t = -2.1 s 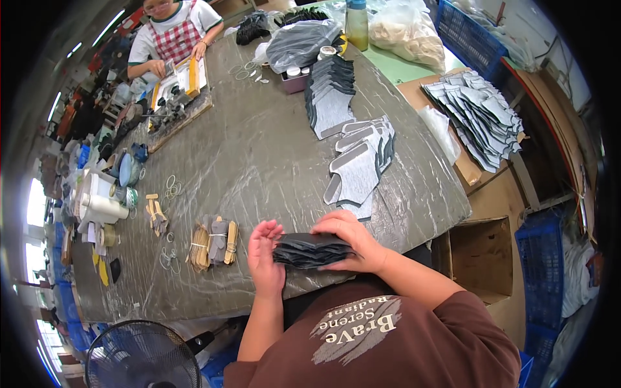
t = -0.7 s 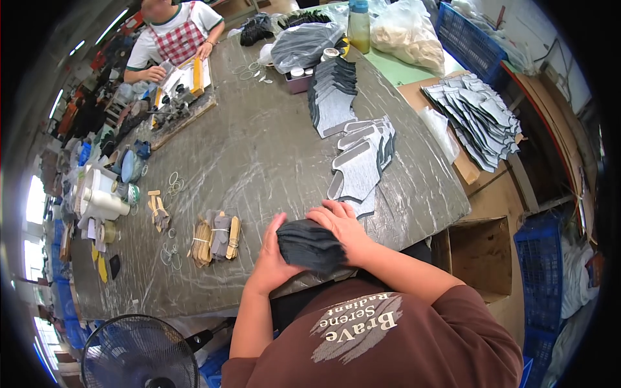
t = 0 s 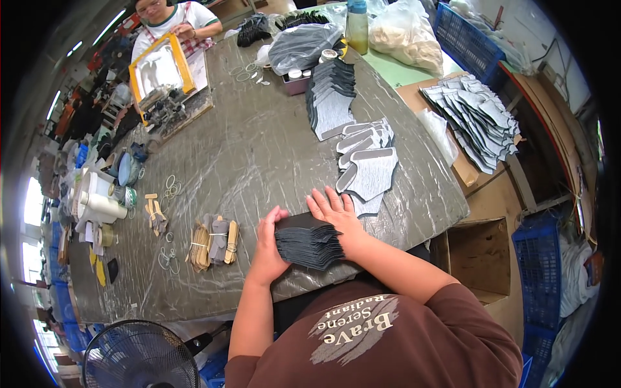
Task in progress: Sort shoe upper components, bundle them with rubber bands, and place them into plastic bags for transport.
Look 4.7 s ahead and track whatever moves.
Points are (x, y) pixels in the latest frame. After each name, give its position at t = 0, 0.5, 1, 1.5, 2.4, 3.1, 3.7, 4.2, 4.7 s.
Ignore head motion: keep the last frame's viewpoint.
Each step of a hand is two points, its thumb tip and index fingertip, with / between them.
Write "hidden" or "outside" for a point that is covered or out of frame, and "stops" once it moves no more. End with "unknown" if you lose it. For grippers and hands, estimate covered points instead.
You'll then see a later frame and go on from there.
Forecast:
squared stack of grey and black shoe uppers: (309, 242) (263, 205) (276, 194) stops
loose batch of grey shoe uppers: (367, 167) (363, 161) (366, 180) (358, 168) (363, 216) (362, 221) (345, 167) (330, 120) hidden
left hand: (302, 249)/(275, 210) (254, 208)/(239, 200) (362, 221)/(348, 201) (351, 224)/(331, 207) (369, 242)/(328, 183) (330, 195)/(333, 183) (327, 182)/(315, 165) (297, 88)/(297, 91) (312, 84)/(316, 93)
right hand: (316, 239)/(310, 198) (345, 189)/(349, 159) (348, 166)/(364, 139) (367, 182)/(372, 163) (351, 244)/(353, 188) (346, 224)/(349, 194) (339, 190)/(346, 158) (328, 137)/(346, 108) (327, 143)/(344, 100)

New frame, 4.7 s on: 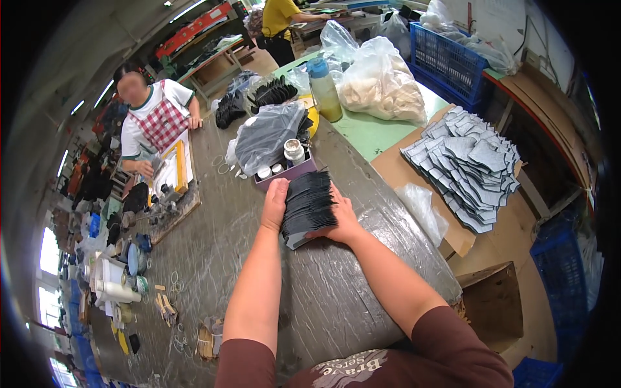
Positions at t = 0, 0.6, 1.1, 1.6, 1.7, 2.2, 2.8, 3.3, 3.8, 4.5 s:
thick stack of grey and black shoe uppers: (309, 206) (333, 297) (325, 294) (326, 298) (324, 300) (331, 313) (330, 319) (342, 331) (342, 326) (338, 325)
small stack of grey shoe uppers: hidden hidden (306, 239) (312, 257) stops
single grey and black shoe upper: hidden hidden hidden hidden hidden hidden (281, 286) (276, 291) (311, 293) (320, 282)
left hand: (283, 179)/(291, 183) (315, 262)/(312, 251) (310, 276)/(298, 254) (311, 282)/(294, 255) (313, 285)/(293, 257) (309, 296)/(302, 273) (278, 297)/(275, 287) (256, 304)/(257, 297) (300, 302)/(310, 275) (333, 355)/(300, 337)
right hand: (309, 237)/(321, 186) (344, 313)/(337, 275) (341, 321)/(326, 280) (341, 319)/(330, 283) (341, 321)/(329, 283) (341, 320)/(325, 295) (338, 319)/(323, 301) (352, 334)/(344, 300) (348, 329)/(338, 297) (346, 340)/(337, 311)

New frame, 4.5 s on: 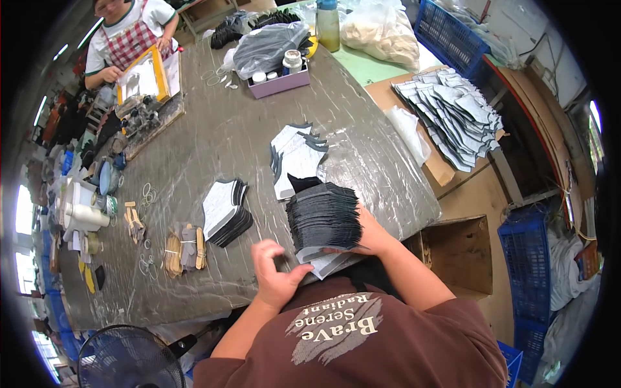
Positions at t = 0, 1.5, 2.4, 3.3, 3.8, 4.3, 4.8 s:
thick stack of grey and black shoe uppers: (324, 221) (331, 226) (332, 225) (287, 250) (311, 229) (328, 222) (297, 240)
single grey and black shoe upper: (304, 183) (307, 188) (311, 186) (247, 211) hidden hidden hidden
pale rubber band: hidden hidden hidden hidden (235, 224) (267, 232) (282, 180)
left hand: (313, 267)/(279, 243) (317, 258)/(284, 187) (321, 252)/(289, 189) (236, 234)/(238, 235) (207, 202)/(231, 182) (234, 213)/(239, 209) (274, 166)/(258, 166)
right hand: (326, 253)/(319, 215) (338, 256)/(326, 208) (331, 238)/(323, 211) (316, 263)/(275, 220) (329, 246)/(305, 200) (343, 249)/(323, 219) (324, 255)/(286, 203)

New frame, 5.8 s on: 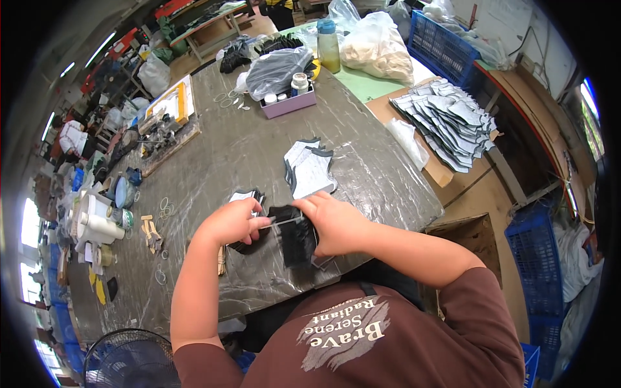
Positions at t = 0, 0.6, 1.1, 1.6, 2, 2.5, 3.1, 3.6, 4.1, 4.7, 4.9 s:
thick stack of grey and black shoe uppers: (295, 239) (295, 228) (340, 206) (304, 216) (281, 250) (286, 258) (273, 328) (275, 332) (258, 333) (258, 322) (253, 336)
pale rubber band: (283, 222) (273, 201) (275, 210) (276, 221) (278, 229) (281, 257) (261, 323) hidden hidden hidden hidden
crumpled white plastic bag: (408, 143) (408, 143) (408, 143) (408, 143) (408, 142) (418, 130) (416, 133) stops
left hand: (265, 224)/(258, 214) (257, 236)/(258, 209) (299, 230)/(300, 213) (319, 260)/(297, 198) (281, 235)/(303, 232) (262, 288)/(279, 265) (266, 357)/(271, 343) (265, 352)/(254, 335) (198, 348)/(199, 339) outside outside
right hand: (316, 247)/(297, 206) (318, 241)/(304, 199) (339, 231)/(351, 183) (327, 244)/(329, 188) (414, 152)/(425, 149) (423, 140)/(428, 137) (394, 102)/(404, 91) (273, 346)/(258, 310) (264, 342)/(247, 315) (247, 316)/(247, 324) (241, 335)/(243, 340)

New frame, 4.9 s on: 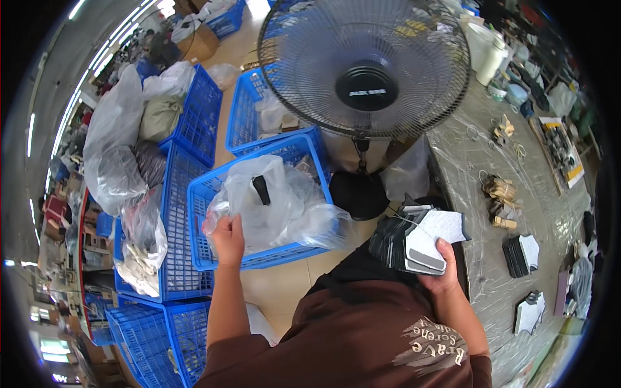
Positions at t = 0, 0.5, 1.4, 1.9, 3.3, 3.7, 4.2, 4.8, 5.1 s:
squared stack of grey and black shoe uppers: (521, 255) (521, 255) (521, 255) (521, 255) (521, 255) (521, 255) (514, 253) (504, 270) (498, 319)
thick stack of grey and black shoe uppers: (417, 240) (305, 194) (295, 212) (290, 208) hidden hidden hidden hidden hidden
small stack of grey shoe uppers: (529, 313) (529, 313) (529, 313) (529, 313) (529, 313) (526, 308) (513, 301) stops
large translucent plastic bag: (277, 204) (254, 189) (274, 205) (288, 209) (253, 208) (276, 215) hidden hidden hidden
left hand: (236, 217)/(234, 230) (240, 226)/(249, 233) (321, 213)/(318, 194) (254, 238)/(255, 239) (179, 181)/(181, 176) (249, 201)/(248, 198) (517, 238)/(517, 217) (499, 272)/(505, 253) (489, 314)/(508, 301)
right hand: (440, 240)/(420, 231) (304, 205)/(306, 176) (315, 269)/(296, 248) (329, 262)/(326, 251) (303, 172)/(302, 170) (538, 296)/(542, 304) (517, 306)/(523, 314) (515, 305)/(534, 314) (514, 311)/(523, 311)

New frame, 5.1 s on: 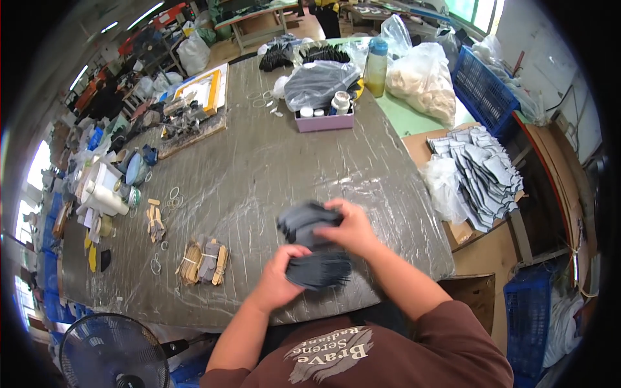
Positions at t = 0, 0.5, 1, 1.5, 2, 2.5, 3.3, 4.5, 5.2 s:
squared stack of grey and black shoe uppers: (318, 270) (322, 270) (325, 273) (326, 281) (319, 294) (324, 275) (345, 258) (280, 280) (343, 260)
single grey and black shoe upper: hidden hidden hidden (262, 238) (275, 229) (302, 249) (329, 231) (245, 256) (301, 242)
pale rubber band: hidden hidden hidden hidden hidden hidden (183, 262) (245, 281) (255, 277)
left hand: (312, 279)/(298, 256) (317, 280)/(301, 241) (293, 271)/(301, 260) (251, 240)/(244, 233) (263, 244)/(271, 235) (285, 276)/(289, 234) (207, 275)/(194, 265) (252, 266)/(255, 259) (239, 275)/(244, 277)
right hand: (319, 233)/(325, 211) (338, 308)/(332, 241) (323, 285)/(325, 246) (328, 288)/(326, 263) (323, 295)/(318, 274) (325, 293)/(322, 261) (344, 283)/(341, 257) (294, 297)/(270, 267) (344, 280)/(324, 242)

